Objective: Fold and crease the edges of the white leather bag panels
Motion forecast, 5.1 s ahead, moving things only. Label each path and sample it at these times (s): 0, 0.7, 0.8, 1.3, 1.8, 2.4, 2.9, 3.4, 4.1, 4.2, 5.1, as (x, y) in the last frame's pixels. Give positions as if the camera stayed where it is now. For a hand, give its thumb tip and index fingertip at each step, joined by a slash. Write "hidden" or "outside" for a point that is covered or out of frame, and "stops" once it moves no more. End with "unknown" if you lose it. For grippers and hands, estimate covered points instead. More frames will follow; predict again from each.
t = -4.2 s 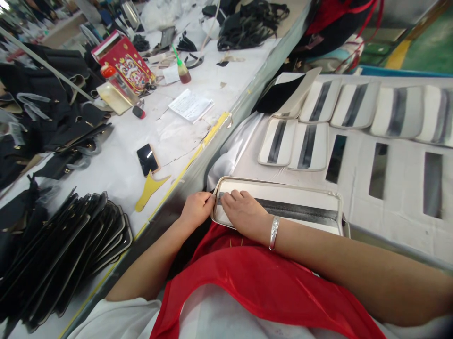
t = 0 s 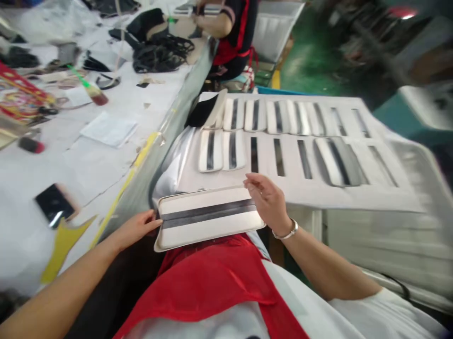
right hand: (248, 188)/(246, 180) (266, 206)/(266, 216) (267, 208)/(267, 216) (271, 205)/(270, 213) (269, 206)/(270, 212) (266, 205)/(267, 212) (265, 204)/(266, 211) (259, 203)/(264, 209) stops

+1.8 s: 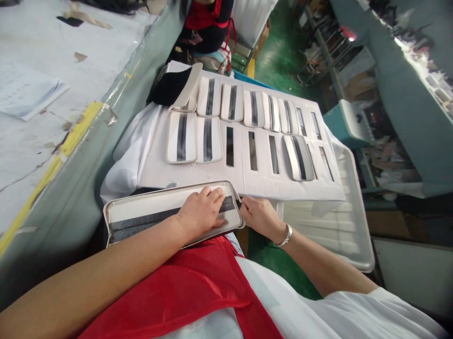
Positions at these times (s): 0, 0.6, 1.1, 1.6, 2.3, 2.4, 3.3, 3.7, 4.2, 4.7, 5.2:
left hand: (225, 219)/(224, 196) (222, 219)/(223, 196) (220, 215)/(220, 197) (220, 215)/(219, 201) (228, 201)/(227, 194) (221, 183)/(218, 181) (214, 181)/(212, 184) (214, 182)/(211, 185) (218, 189)/(221, 187) stops
right hand: (244, 205)/(244, 211) (241, 205)/(242, 211) (240, 204)/(241, 210) (235, 203)/(239, 209) (235, 203)/(240, 208) (236, 203)/(241, 208) (236, 201)/(242, 208) (235, 201)/(243, 209) (234, 202)/(240, 210) (236, 197)/(240, 209) (235, 204)/(240, 211)

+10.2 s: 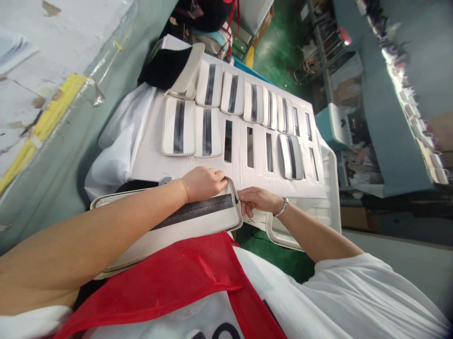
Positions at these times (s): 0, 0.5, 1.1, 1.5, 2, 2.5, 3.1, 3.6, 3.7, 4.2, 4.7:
long white leather bag panel with dark center stripe: (171, 217) (171, 216) (182, 211) (183, 213) (190, 209) (190, 212) (185, 215) (180, 216) stops
left hand: (219, 184)/(219, 184) (219, 183)/(218, 183) (219, 184)/(226, 182) (226, 184)/(234, 171) (115, 189)/(114, 177) (106, 225)/(100, 220) (144, 220)/(157, 208) (163, 194)/(177, 185) (164, 193)/(177, 187) (167, 194)/(173, 189) (169, 198)/(174, 194)
right hand: (237, 198)/(241, 206) (232, 200)/(242, 206) (227, 203)/(241, 209) (229, 204)/(242, 210) (230, 202)/(242, 209) (230, 199)/(241, 207) (227, 203)/(219, 195) (198, 205)/(192, 198) (197, 204)/(193, 197) (195, 197)/(195, 195) (189, 192)/(186, 191)

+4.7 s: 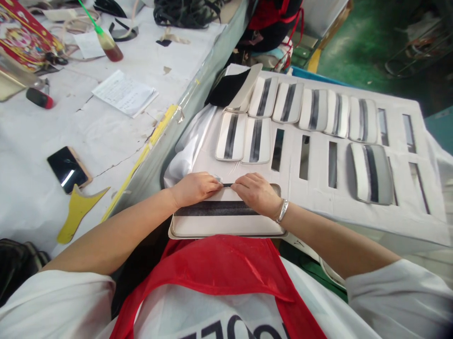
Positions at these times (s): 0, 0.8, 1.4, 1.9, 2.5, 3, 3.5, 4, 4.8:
left hand: (219, 192)/(223, 190) (236, 192)/(229, 193) (248, 192)/(248, 189) (237, 192)/(243, 190) (191, 187)/(197, 179) (190, 187)/(196, 185) (190, 187)/(196, 187) (191, 197)/(192, 196) (202, 200)/(205, 192)
right hand: (236, 190)/(233, 190) (262, 185)/(256, 178) (265, 190)/(258, 188) (263, 196)/(260, 196) (206, 196)/(203, 193) (207, 192)/(205, 186) (207, 186)/(207, 187) (212, 197)/(209, 190) (214, 200)/(214, 196)

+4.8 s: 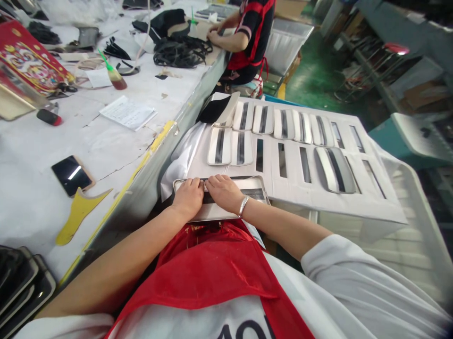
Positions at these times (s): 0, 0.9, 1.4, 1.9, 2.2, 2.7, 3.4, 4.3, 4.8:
left hand: (200, 190)/(202, 185) (211, 203)/(216, 196) (217, 221)/(217, 222) (216, 218)/(215, 219) (214, 216)/(214, 218) (224, 225)/(225, 221) (226, 226)/(233, 217) (222, 228)/(232, 221) (225, 229)/(238, 221)
right hand: (210, 189)/(209, 187) (244, 199)/(238, 195) (232, 219)/(233, 221) (230, 214)/(232, 219) (231, 213)/(232, 215) (230, 213)/(234, 211) (250, 214)/(249, 218) (251, 220)/(252, 217) (248, 213)/(251, 213)

